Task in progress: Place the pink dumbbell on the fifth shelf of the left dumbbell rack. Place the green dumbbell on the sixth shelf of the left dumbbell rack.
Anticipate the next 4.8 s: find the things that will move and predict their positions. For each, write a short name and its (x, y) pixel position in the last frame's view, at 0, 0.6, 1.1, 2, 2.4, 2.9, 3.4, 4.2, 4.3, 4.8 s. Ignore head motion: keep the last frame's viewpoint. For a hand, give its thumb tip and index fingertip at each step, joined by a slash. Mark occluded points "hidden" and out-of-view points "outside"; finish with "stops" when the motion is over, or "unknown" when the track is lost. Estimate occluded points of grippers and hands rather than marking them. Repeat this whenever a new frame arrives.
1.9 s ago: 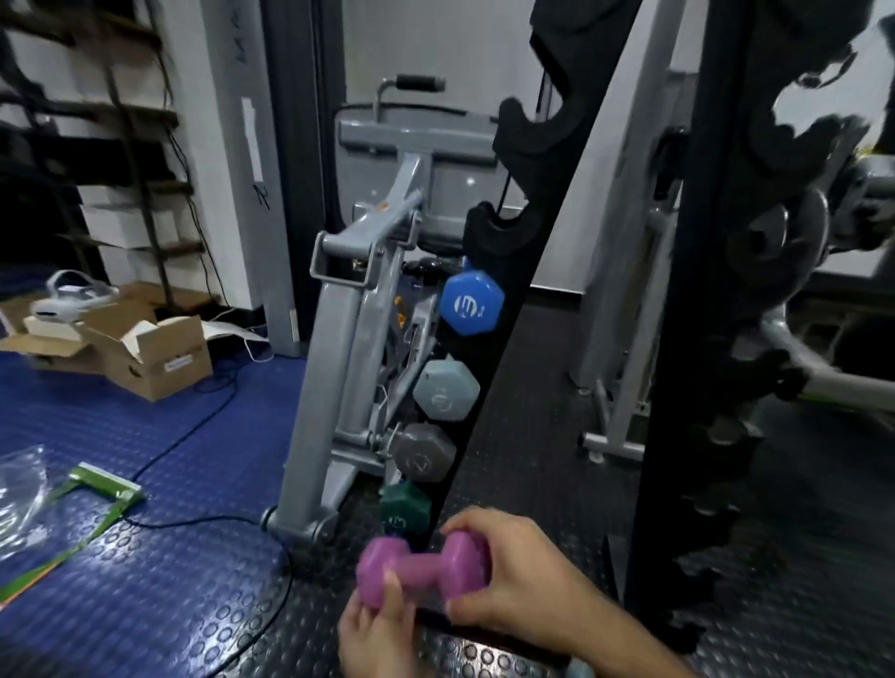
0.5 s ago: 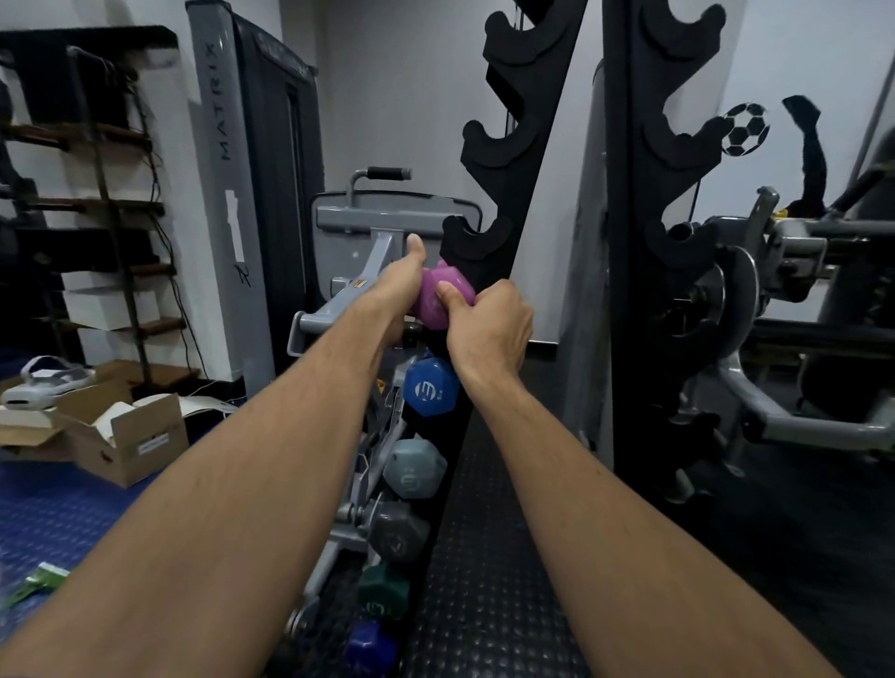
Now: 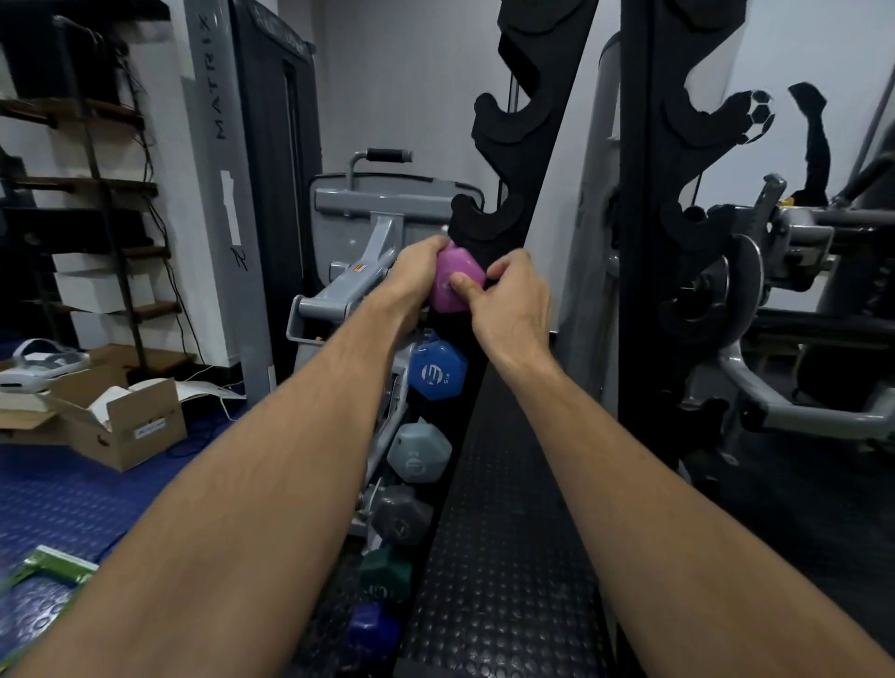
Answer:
bright green dumbbell: hidden hidden hidden outside outside outside outside (420, 529) (408, 482) (414, 178)
left hand: (447, 243)/(459, 263) (442, 233)/(462, 261) (435, 215)/(473, 270) (480, 473)/(468, 449) (503, 664)/(502, 652) unknown
right hand: (453, 272)/(484, 278) (456, 279)/(483, 276) (457, 290)/(470, 264) (527, 442)/(527, 412) (558, 647)/(551, 623) outside outside (435, 555)/(438, 482) (421, 512)/(432, 443) (427, 223)/(458, 208)

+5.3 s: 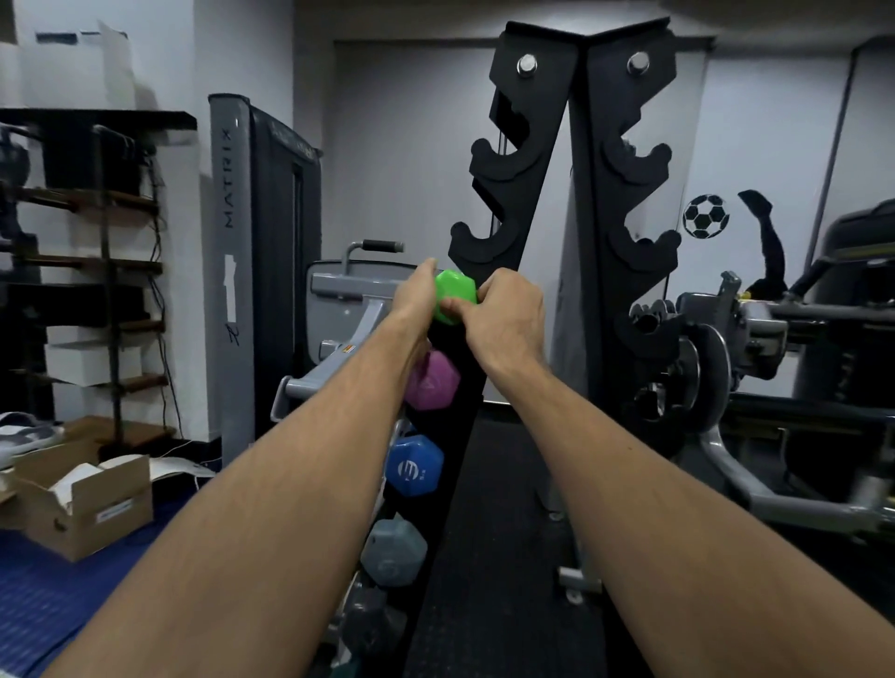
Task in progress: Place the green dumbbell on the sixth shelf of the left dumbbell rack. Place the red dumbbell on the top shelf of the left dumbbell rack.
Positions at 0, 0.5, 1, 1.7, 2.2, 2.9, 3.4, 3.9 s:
red dumbbell: outside outside outside outside outside outside outside (350, 488)
left hand: (437, 257)/(454, 285) (428, 252)/(460, 293) (426, 422)/(422, 409) outside outside outside outside (344, 490)/(326, 476)
right hand: (441, 295)/(475, 300) (449, 307)/(478, 303) (474, 429)/(497, 404) outside outside outside outside (381, 529)/(388, 454)

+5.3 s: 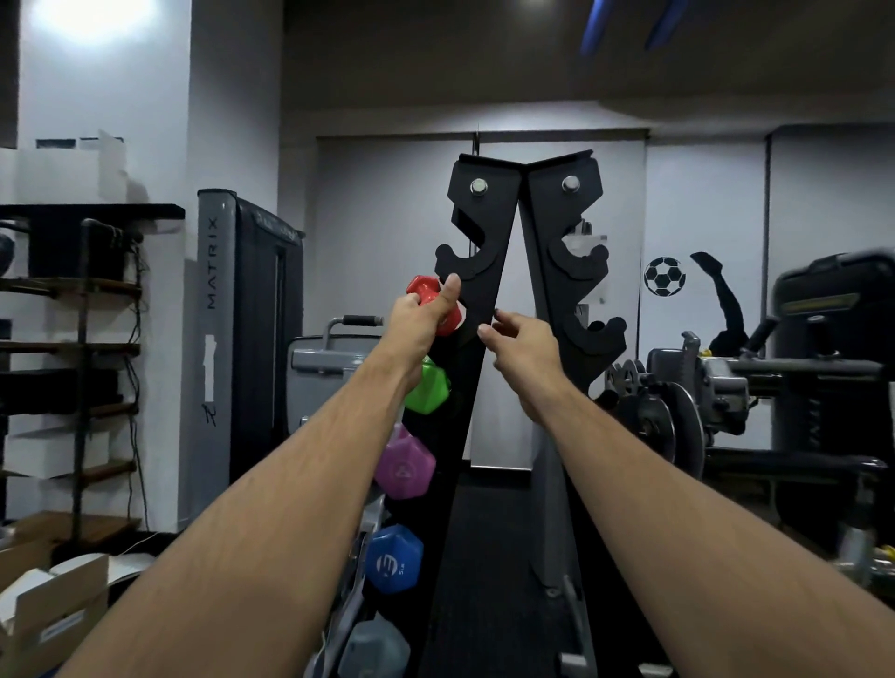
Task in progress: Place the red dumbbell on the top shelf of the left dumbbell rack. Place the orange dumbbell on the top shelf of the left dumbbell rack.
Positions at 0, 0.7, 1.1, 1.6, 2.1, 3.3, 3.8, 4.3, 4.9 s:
left hand: (457, 277)/(453, 310) (463, 275)/(461, 323) (458, 285)/(460, 323) (475, 316)/(460, 312) (475, 311)/(458, 317) outside outside outside outside
right hand: (485, 329)/(492, 312) (478, 328)/(491, 304) (478, 328)/(483, 305) (478, 329)/(477, 307) (480, 330)/(485, 309) outside outside outside outside

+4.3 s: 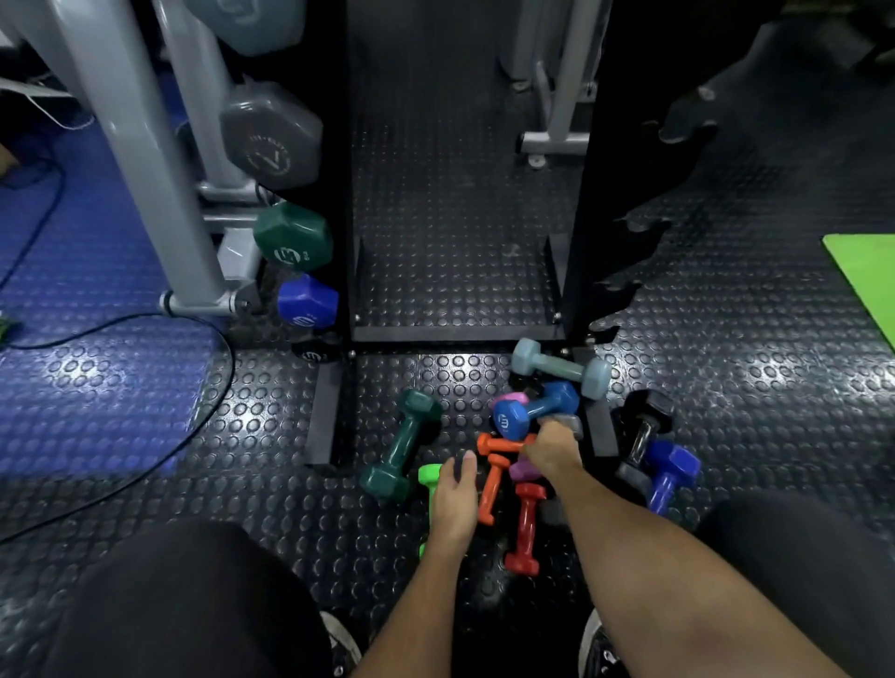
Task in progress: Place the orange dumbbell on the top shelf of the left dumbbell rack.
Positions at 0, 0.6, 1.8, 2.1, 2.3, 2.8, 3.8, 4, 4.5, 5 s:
orange dumbbell: (505, 445) (505, 441) outside hidden hidden hidden hidden hidden hidden hidden
left hand: (469, 451)/(454, 454) (459, 463)/(464, 471) outside unknown
right hand: (528, 429)/(531, 428) (487, 441)/(511, 454) outside unknown

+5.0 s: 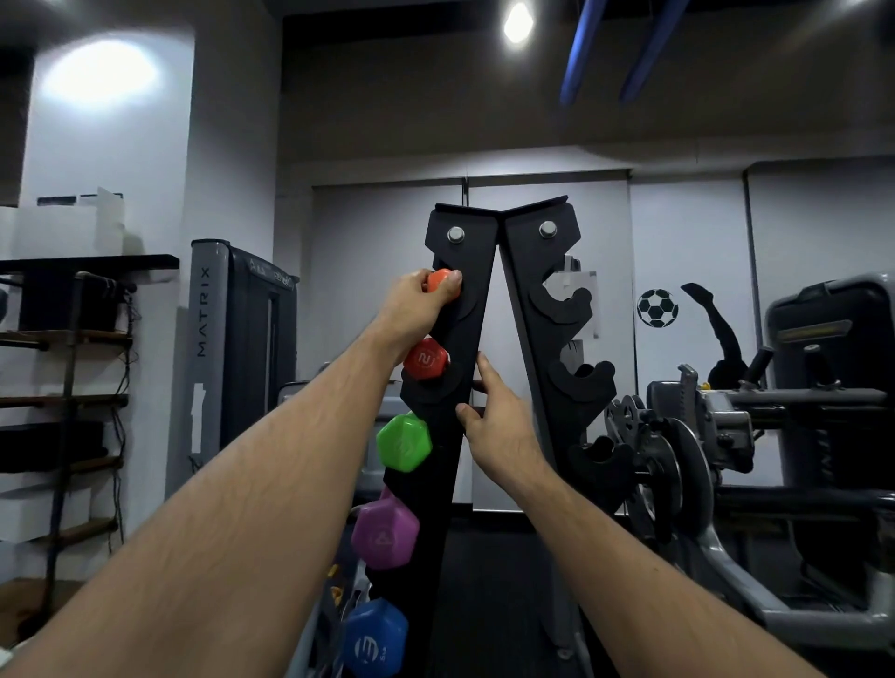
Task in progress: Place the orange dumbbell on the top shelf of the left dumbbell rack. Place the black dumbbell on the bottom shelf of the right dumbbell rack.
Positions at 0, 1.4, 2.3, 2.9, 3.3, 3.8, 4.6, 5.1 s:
left hand: (460, 274)/(455, 292) outside unknown
right hand: (465, 406)/(481, 347) outside outside outside outside outside outside outside

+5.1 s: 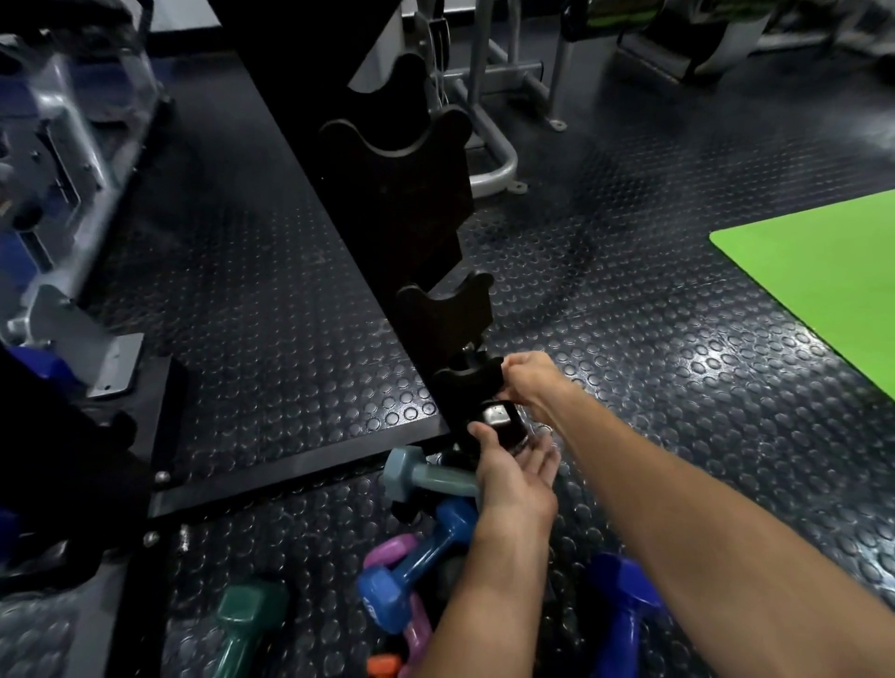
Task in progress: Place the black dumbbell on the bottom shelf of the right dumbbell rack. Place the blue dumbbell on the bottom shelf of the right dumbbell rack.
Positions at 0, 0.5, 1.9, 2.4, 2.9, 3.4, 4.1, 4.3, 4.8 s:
black dumbbell: (491, 407) (492, 427) stops
dark blue dumbbell: (622, 629) (622, 629) (632, 648) (611, 434) (516, 314) (471, 356) (470, 365) stops
left hand: (481, 414)/(528, 434) (529, 514)/(541, 522) (613, 663)/(592, 668) (619, 492)/(594, 490) (532, 348)/(537, 365) (449, 372)/(483, 367) (465, 421)/(484, 436) (451, 492)/(454, 497) (391, 642)/(404, 647)
right hand: (504, 387)/(493, 381) (591, 450)/(582, 437) (621, 619)/(618, 622) (597, 414)/(609, 418) (495, 294)/(512, 311) (496, 321)/(480, 318) (525, 341)/(516, 337) (541, 422)/(533, 410) (483, 638)/(494, 647)

